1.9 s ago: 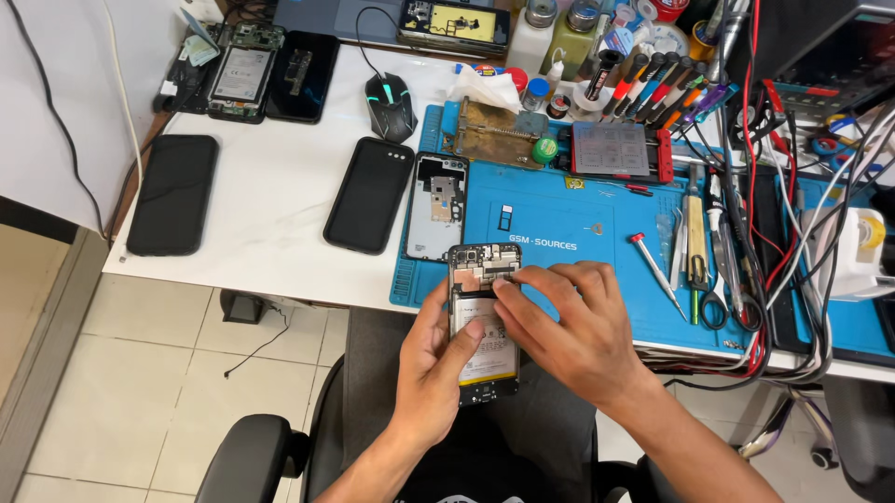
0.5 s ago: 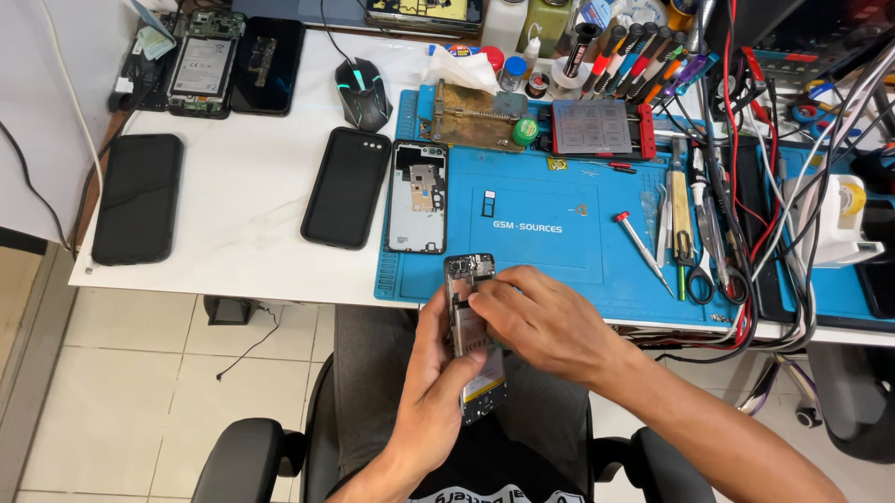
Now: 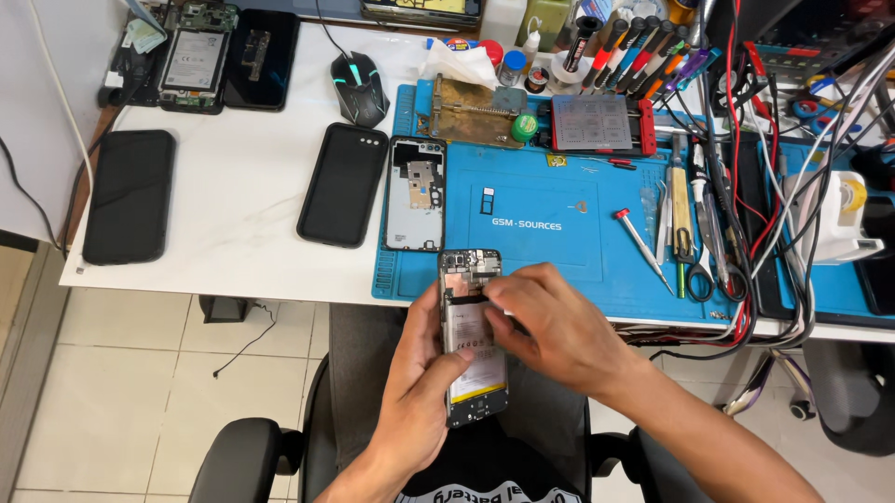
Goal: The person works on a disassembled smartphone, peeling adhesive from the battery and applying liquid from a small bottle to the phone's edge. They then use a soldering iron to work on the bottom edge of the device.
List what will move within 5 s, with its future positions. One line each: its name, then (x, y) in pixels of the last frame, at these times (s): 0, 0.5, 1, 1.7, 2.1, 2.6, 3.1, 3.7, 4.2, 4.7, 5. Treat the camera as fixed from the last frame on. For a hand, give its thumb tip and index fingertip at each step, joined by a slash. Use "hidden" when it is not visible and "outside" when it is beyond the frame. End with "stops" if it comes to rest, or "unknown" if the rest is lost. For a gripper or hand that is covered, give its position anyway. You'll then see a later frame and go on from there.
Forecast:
left hand: (467, 350)/(456, 277) (467, 362)/(450, 287) (472, 362)/(460, 285) (478, 369)/(463, 291) (476, 362)/(464, 289) (460, 312)/(463, 311) (456, 313)/(455, 321) (458, 312)/(448, 328) stops
right hand: (492, 318)/(490, 294) (482, 308)/(472, 298) (490, 316)/(482, 304) (490, 324)/(483, 308) (488, 305)/(488, 296) (492, 312)/(517, 275) (495, 318)/(500, 307) (508, 323)/(503, 301) (489, 333)/(488, 316) (496, 322)/(500, 323) (499, 329)/(508, 309)

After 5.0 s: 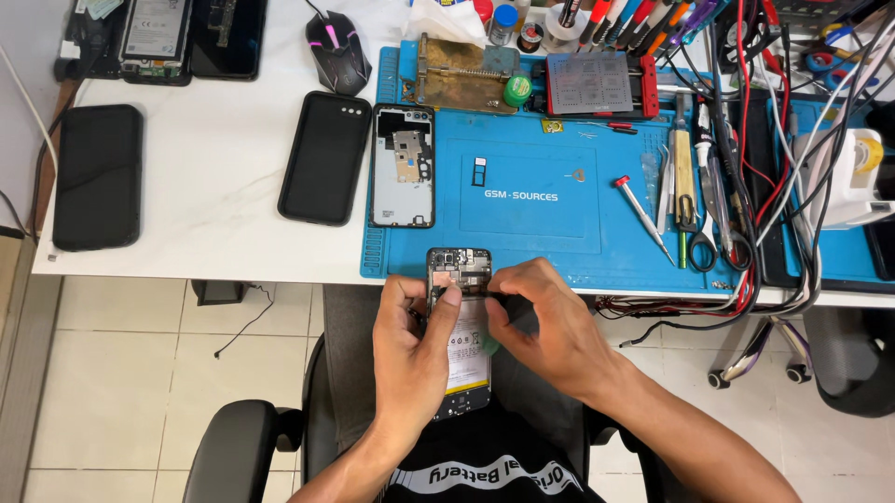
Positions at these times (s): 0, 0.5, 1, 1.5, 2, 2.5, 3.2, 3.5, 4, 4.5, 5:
disassembled phone with exposed battery: (459, 333) (393, 334) (247, 393) (297, 369) (343, 346) (391, 341) (410, 249) (455, 240) (481, 281) (497, 291) (476, 265)
left hand: (451, 292)/(438, 309) (374, 294)/(366, 306) (193, 363)/(195, 395) (254, 324)/(253, 356) (316, 300)/(315, 318) (414, 304)/(399, 293) (359, 246)/(360, 208) (434, 313)/(399, 232) (455, 374)/(412, 273) (462, 404)/(420, 292) (467, 378)/(416, 282)
right hand: (492, 307)/(501, 286) (413, 293)/(405, 287) (264, 331)/(261, 332) (340, 300)/(321, 301) (367, 306)/(345, 273) (437, 287)/(410, 228) (468, 270)/(458, 266) (514, 294)/(507, 278) (545, 350)/(543, 321) (553, 353)/(553, 322) (560, 360)/(639, 332)

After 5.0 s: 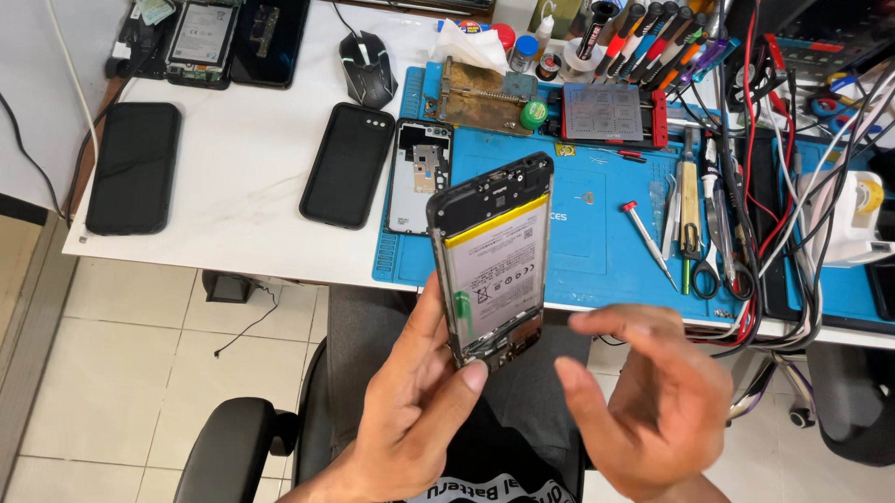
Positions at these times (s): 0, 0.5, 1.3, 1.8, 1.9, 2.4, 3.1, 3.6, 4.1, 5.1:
disassembled phone with exposed battery: (492, 265) (505, 264) (497, 262) (489, 267) (484, 268) (481, 269) (481, 270) (492, 291) (508, 302) (519, 308)
left hand: (477, 371)/(436, 276) (484, 371)/(460, 273) (477, 355)/(447, 265) (473, 358)/(439, 267) (470, 358)/(424, 266) (473, 357)/(436, 253) (478, 359)/(446, 254) (487, 361)/(447, 257) (486, 359)/(448, 254) (453, 338)/(473, 255)
right hand: (565, 362)/(641, 337) (492, 365)/(517, 332) (492, 347)/(507, 348) (498, 373)/(533, 371) (525, 352)/(561, 340) (484, 351)/(494, 341) (490, 358)/(484, 344) (513, 349)/(519, 312) (528, 333)/(533, 321) (533, 330)/(540, 315)

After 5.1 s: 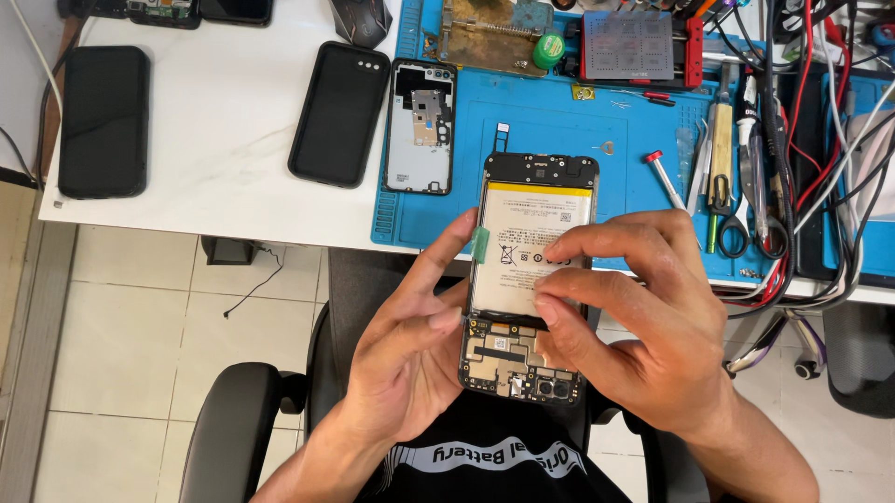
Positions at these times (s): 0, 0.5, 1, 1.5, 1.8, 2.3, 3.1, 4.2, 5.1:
disassembled phone with exposed battery: (529, 277) (518, 263) (569, 227) (548, 229) (540, 228) (553, 216) (593, 250) (574, 250) (611, 315)
left hand: (453, 312)/(476, 217) (478, 346)/(453, 207) (475, 305)/(463, 274) (458, 278)/(449, 238) (458, 275)/(446, 236) (453, 281)/(451, 251) (470, 314)/(473, 330) (503, 319)/(496, 271) (489, 368)/(478, 307)
right hand: (545, 303)/(552, 285) (605, 265)/(620, 173) (611, 266)/(619, 210) (590, 267)/(604, 212) (583, 262)/(588, 212) (590, 265)/(605, 212) (613, 308)/(646, 260) (604, 303)/(623, 257) (560, 351)/(570, 314)

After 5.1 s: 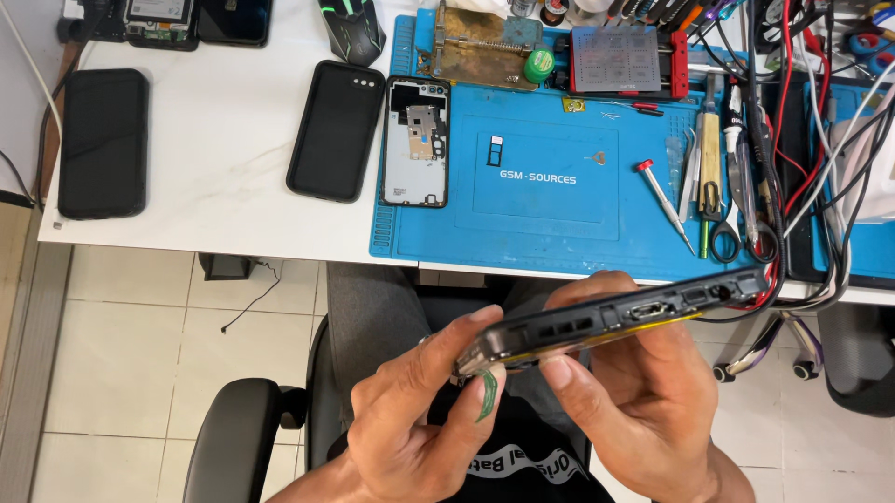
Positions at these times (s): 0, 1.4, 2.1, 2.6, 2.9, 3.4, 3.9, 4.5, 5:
disassembled phone with exposed battery: (604, 324) (313, 217) (367, 216) (514, 213) stops
small bottle with white nozzle cap: hidden hidden outside (655, 154) (633, 202) (592, 225) (578, 234) (510, 215) (476, 224)
left hand: (486, 380)/(474, 320) (332, 285)/(304, 237) (365, 274)/(349, 226) (501, 237)/(495, 210) (500, 232)/(483, 207) (524, 219)/(516, 192) (543, 220)/(538, 223) (525, 224)/(522, 205) (484, 233)/(485, 207)
right hand: (555, 361)/(563, 324) outside outside (702, 140)/(681, 135) (672, 178)/(651, 172) (572, 238)/(588, 213) (572, 253)/(580, 220) (770, 228)/(770, 206) outside

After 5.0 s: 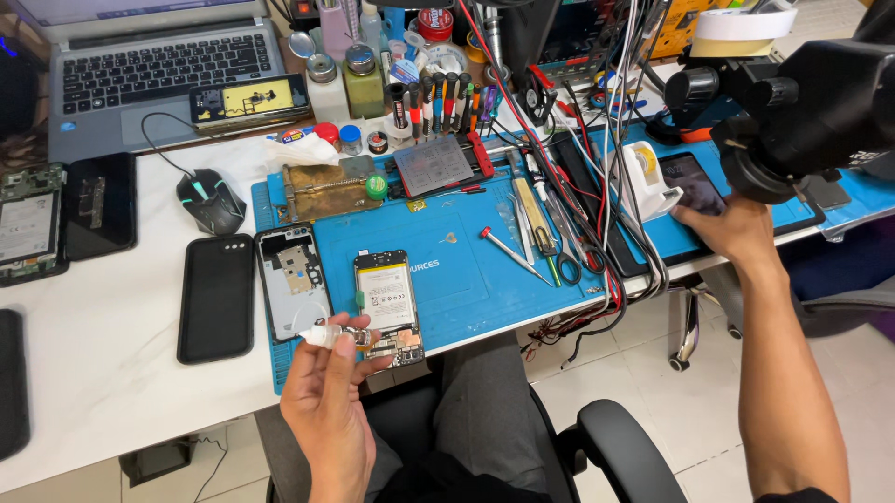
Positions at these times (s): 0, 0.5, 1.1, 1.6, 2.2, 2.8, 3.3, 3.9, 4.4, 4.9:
small bottle with white nozzle cap: (338, 337) (402, 343) (334, 389) (326, 391) (288, 375) (268, 373) (263, 373) (305, 301) (415, 350) (456, 372)
black smartphone with cat lock screen: (695, 189) (655, 318) (407, 360) (399, 363) (371, 382) (378, 377) (531, 292) (718, 246) (671, 214) (671, 214)
left hand: (345, 342)/(344, 319) (404, 345)/(425, 332) (366, 379)/(359, 361) (361, 380)/(351, 364) (339, 341)/(320, 351) (298, 343)/(314, 353) (291, 346)/(298, 355) (303, 308)/(319, 284) (421, 361)/(408, 340) (410, 354)/(420, 344)
right hand: (675, 211)/(714, 188) (618, 364)/(696, 302) (411, 409)/(466, 313) (411, 426)/(458, 309) (392, 432)/(439, 326) (392, 425)/(442, 322) (515, 337)/(590, 260) (699, 268)/(761, 256) (651, 262)/(653, 254) (461, 393)/(457, 362)

